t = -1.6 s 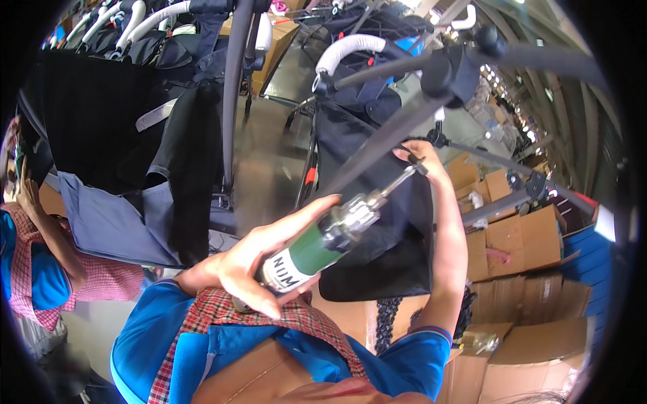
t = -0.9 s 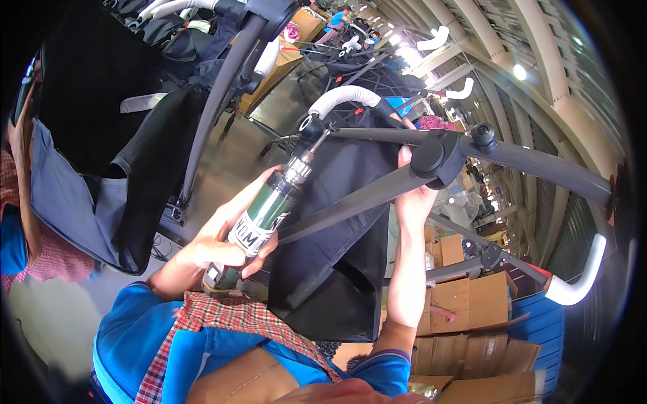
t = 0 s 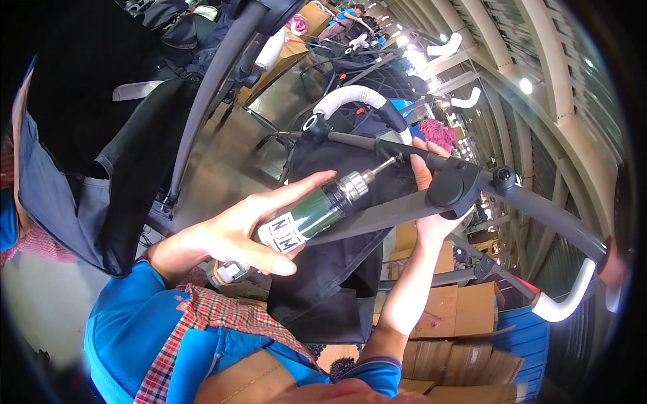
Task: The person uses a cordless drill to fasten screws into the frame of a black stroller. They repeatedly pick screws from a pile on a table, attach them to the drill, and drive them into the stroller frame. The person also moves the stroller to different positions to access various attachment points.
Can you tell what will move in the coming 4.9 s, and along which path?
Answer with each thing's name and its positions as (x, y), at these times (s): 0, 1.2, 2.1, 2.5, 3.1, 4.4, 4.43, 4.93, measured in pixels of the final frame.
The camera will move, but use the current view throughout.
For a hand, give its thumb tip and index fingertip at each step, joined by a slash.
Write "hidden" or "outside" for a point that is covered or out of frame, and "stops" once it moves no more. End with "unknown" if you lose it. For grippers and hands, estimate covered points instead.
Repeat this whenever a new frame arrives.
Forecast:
green power drill: (308, 215) (326, 225) (298, 289) (319, 369) (313, 383) (318, 394) stops
black stroller with white handles: (349, 212) (347, 215) (319, 274) stops
small black clip with screw: (398, 158) (417, 171) hidden hidden hidden hidden hidden hidden
left hand: (293, 277)/(322, 181) (322, 279)/(346, 183) (244, 336)/(324, 246) (324, 385)/(326, 355) (319, 396)/(313, 374) outside/(322, 386) stops
right hand: (411, 159)/(431, 142) (421, 169)/(429, 143) (421, 233)/(433, 212) (358, 366)/(360, 362) (323, 384)/(324, 383) (336, 390)/(333, 387) stops

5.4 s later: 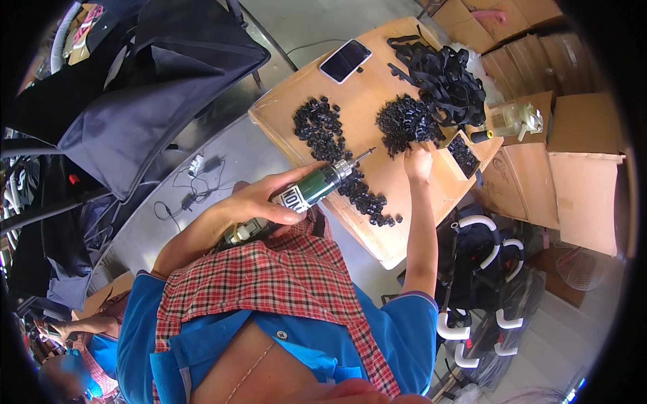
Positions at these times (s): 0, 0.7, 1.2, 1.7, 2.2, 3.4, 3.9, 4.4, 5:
green power drill: (303, 192) (132, 188) (34, 223) (31, 170) (32, 158) (172, 212) (179, 220) (157, 181) (164, 153)
black stroller with white handles: (157, 86) (157, 86) (157, 86) (88, 63) (61, 88) (81, 126) (50, 199) (44, 226) (44, 226)
small black screw: (372, 149) (157, 50) hidden hidden hidden hidden hidden hidden hidden
small black plastic clip: (412, 145) (194, 22) hidden hidden hidden hidden hidden hidden hidden
left hand: (300, 221)/(322, 167) (125, 249)/(150, 123) (41, 264)/(31, 176) (27, 197)/(32, 135) (26, 174)/(31, 125) (156, 192)/(171, 195) (163, 205)/(172, 202) (154, 170)/(161, 163) (160, 141)/(170, 144)
right hand: (410, 147)/(411, 142) (202, 35)/(191, 10) unknown

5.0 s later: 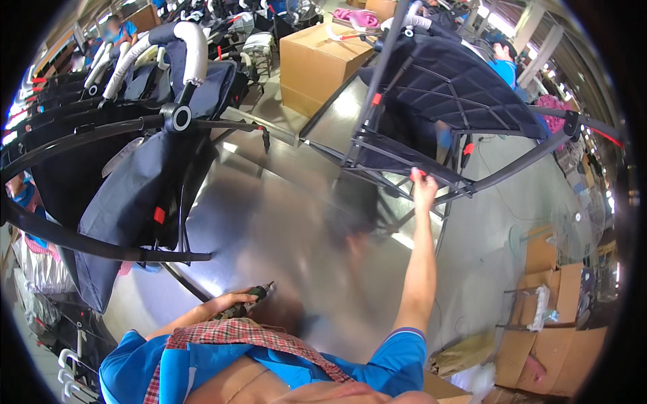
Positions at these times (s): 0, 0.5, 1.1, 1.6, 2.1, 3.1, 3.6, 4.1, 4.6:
green power drill: (247, 300) (236, 318) (252, 390) outside outside outside outside (185, 377) (148, 329)
black stroller with white handles: (450, 101) (337, 249) (261, 263) (261, 263) (261, 263) (261, 263) (261, 263) (261, 263) (363, 284)
small black screw: hidden hidden hidden outside outside outside outside (245, 380) (174, 315)
small black plastic clip: hidden hidden hidden hidden hidden outside outside (269, 370) (175, 314)
left hand: (254, 298)/(259, 292) (241, 325)/(253, 313) (239, 396)/(267, 384) outside outside outside outside (166, 395)/(220, 363) (125, 342)/(177, 309)
right hand: (413, 170)/(413, 175) (291, 308)/(311, 309) outside outside outside outside outside (268, 373)/(268, 370) (248, 238)/(253, 218)

